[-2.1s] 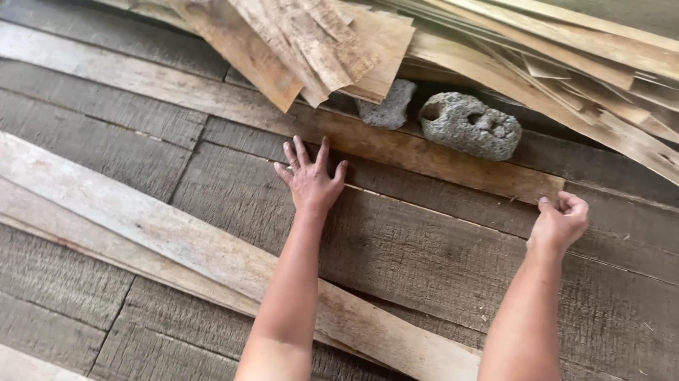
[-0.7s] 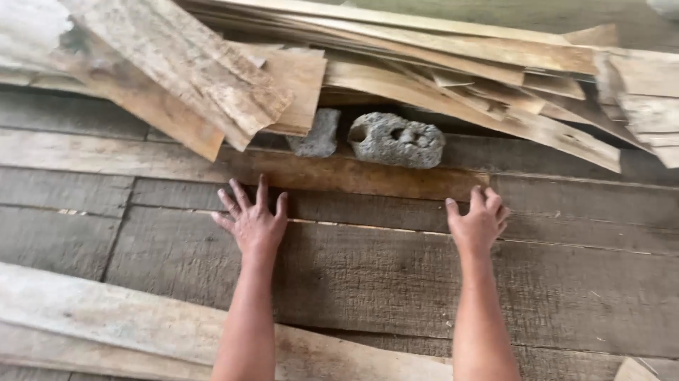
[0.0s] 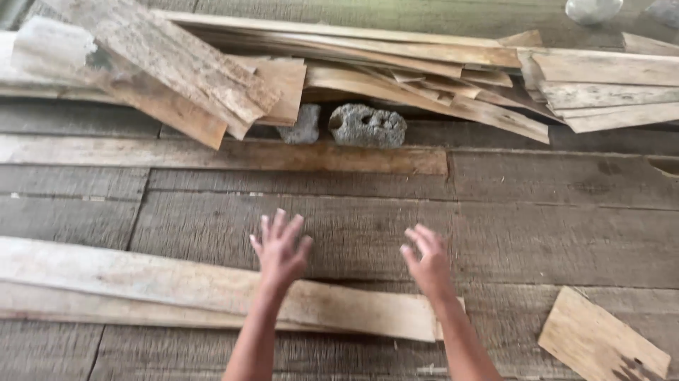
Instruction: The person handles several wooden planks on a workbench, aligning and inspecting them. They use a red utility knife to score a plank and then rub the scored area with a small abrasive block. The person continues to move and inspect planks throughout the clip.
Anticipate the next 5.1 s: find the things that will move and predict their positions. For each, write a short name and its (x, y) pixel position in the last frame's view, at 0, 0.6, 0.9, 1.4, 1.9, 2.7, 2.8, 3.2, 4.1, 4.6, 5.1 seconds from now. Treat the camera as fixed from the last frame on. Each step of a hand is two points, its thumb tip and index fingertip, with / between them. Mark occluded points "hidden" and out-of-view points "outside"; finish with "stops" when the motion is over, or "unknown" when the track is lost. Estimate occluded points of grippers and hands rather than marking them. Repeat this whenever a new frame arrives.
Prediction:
pale wooden plank with dark knot: (159, 279) (151, 297) (190, 301) (395, 309) (564, 343) outside (603, 376) (477, 340) (483, 332) (511, 342) (545, 348)
left hand: (310, 243)/(300, 220) (324, 339)/(315, 330) (306, 322)/(302, 319) (474, 333)/(478, 341) (435, 330)/(429, 318) (465, 348)/(447, 328) (436, 341)/(430, 332) (392, 347)/(385, 338) (404, 313)/(392, 302) (484, 325)/(423, 306) (515, 327)/(453, 305)
right hand: (405, 250)/(408, 232) (396, 336)/(396, 292) (443, 358)/(448, 314) outside/(555, 378) outside/(667, 357) outside outside outside/(667, 358) outside outside outside

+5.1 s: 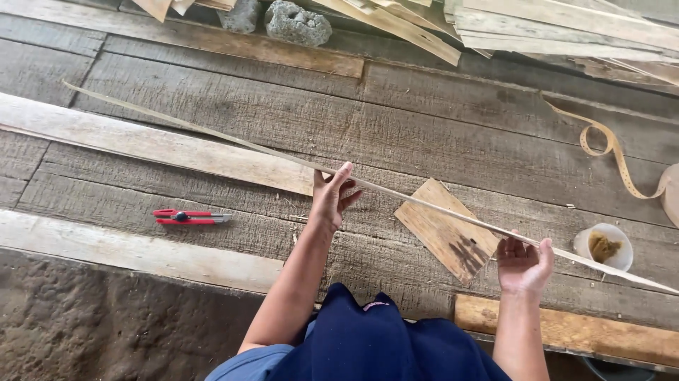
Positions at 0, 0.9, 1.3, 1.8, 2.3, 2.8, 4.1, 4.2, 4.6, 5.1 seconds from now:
pale wooden plank with dark knot: (371, 186) (351, 168) (362, 170) (375, 179) (372, 173) (439, 173) (548, 129) (572, 116) (572, 106) (556, 110)
roll of brown paper tape: (672, 195) (672, 195) (672, 195) (672, 195) (672, 195) (672, 195) (672, 195) outside outside outside
left hand: (351, 166)/(327, 167) (315, 157)/(313, 159) (328, 152)/(327, 152) (349, 169)/(346, 163) (312, 176)/(323, 173) (367, 182)/(376, 185) (557, 128)/(560, 132) (560, 124)/(560, 127) (569, 115)/(569, 119) (566, 141)/(539, 133)
right hand: (546, 240)/(530, 242) (508, 225)/(525, 210) (511, 232)/(513, 226) (523, 241)/(521, 238) (455, 232)/(460, 224) (510, 190)/(511, 188) (596, 152)/(601, 154) (590, 148)/(600, 143) (590, 151)/(578, 167) (617, 126)/(611, 130)

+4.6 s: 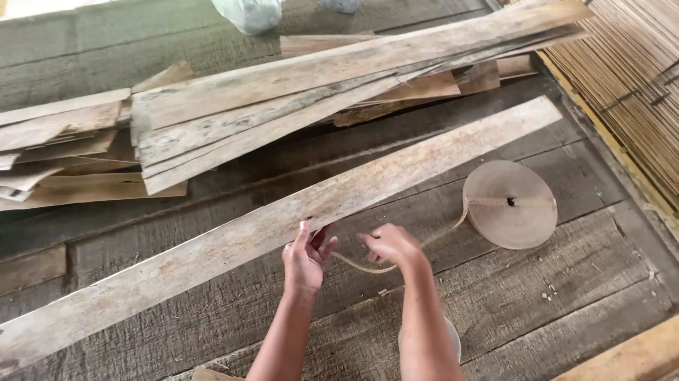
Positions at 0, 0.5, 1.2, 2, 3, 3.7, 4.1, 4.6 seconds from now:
pale wooden plank with dark knot: (308, 210) (309, 206) (321, 191) (341, 179) (344, 174) (351, 203) (318, 193) outside
left hand: (306, 225)/(315, 222) (331, 241)/(313, 230) (255, 228)/(257, 228) (277, 211)/(285, 214) (243, 223)/(228, 206) (270, 236)/(258, 237) (269, 252)/(260, 262) outside/(64, 340)
right hand: (362, 238)/(367, 251) (377, 194)/(375, 199) (359, 193)/(388, 187) (373, 181)/(399, 176) (369, 186)/(388, 180) (381, 201)/(394, 204) (299, 200)/(343, 178) (81, 323)/(99, 180)

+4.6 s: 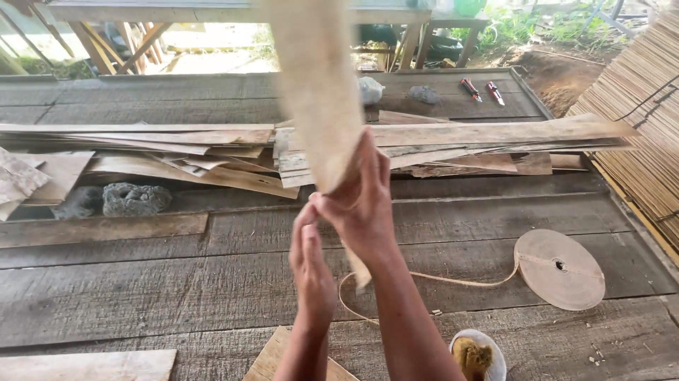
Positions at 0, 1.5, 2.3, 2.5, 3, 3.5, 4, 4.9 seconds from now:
pale wooden plank with dark knot: (329, 138) (372, 239) (416, 225) (416, 224) (414, 225) (418, 225) (416, 223) (421, 222)
left hand: (305, 230)/(320, 203) (320, 237)/(322, 241) (296, 236)/(280, 235) (294, 229)/(281, 226) (287, 232)/(278, 228) (266, 233)/(253, 229) (261, 230)/(250, 230) (279, 228)/(262, 221)
right hand: (317, 204)/(367, 134) (422, 231)/(447, 238) (422, 222)/(437, 223) (423, 221)/(437, 221) (421, 224)/(435, 219) (421, 230)/(434, 224) (421, 228)/(433, 222) (398, 224)/(422, 219)

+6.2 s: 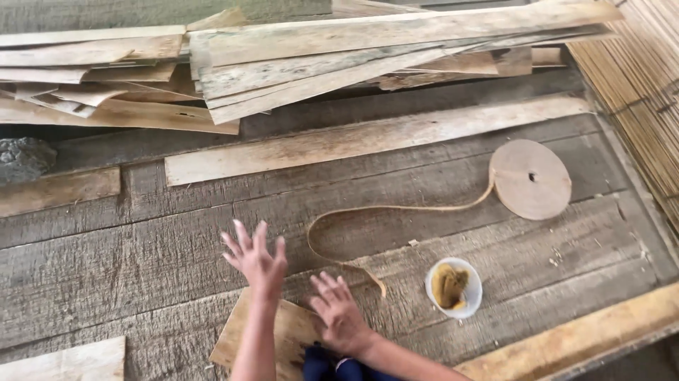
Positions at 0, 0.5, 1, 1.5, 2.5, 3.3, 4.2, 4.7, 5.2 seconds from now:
pale wooden plank with split end: (64, 365) (64, 365) (64, 365) outside outside outside outside outside outside
left hand: (282, 241)/(265, 223) (313, 331)/(305, 312) (157, 364)/(142, 361) (106, 355)/(103, 356) (159, 349)/(162, 339) (121, 375)/(129, 360) outside outside outside
right hand: (313, 317)/(305, 295) (320, 359)/(312, 319) (279, 375)/(266, 348) outside/(239, 360) (241, 364)/(245, 321) (299, 367)/(290, 320) (269, 375)/(282, 351) outside outside

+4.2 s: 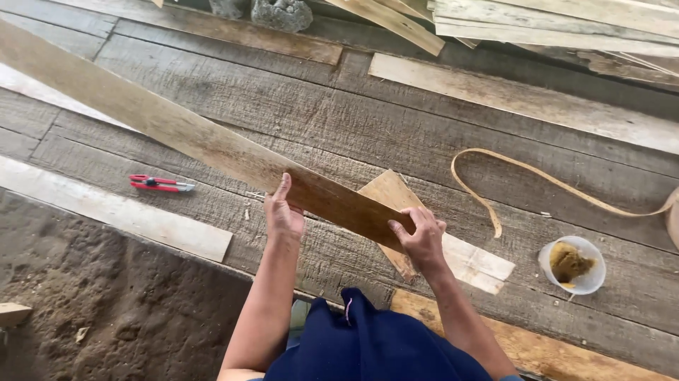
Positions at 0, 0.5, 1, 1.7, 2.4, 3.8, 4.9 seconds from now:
pale wooden plank with split end: (233, 156) (148, 159) (74, 178) (70, 174) (84, 157) (27, 114) outside
pale wooden plank: (53, 97) (53, 97) (53, 97) (53, 97) (66, 100) (196, 145) (196, 145)
red utility knife: (158, 184) (158, 184) (162, 167) (169, 141) (196, 121) (239, 187) (166, 161)
left hand: (283, 183)/(278, 185) (234, 177)/(238, 179) (204, 205)/(209, 208) (199, 204)/(191, 214) (206, 192)/(202, 200) (131, 139)/(140, 143) outside/(7, 228)
right hand: (386, 225)/(400, 217) (323, 207)/(329, 197) (180, 183)/(176, 175) (178, 155)/(177, 148) (199, 133)/(206, 128) (231, 207)/(239, 195) (135, 173)/(138, 155)

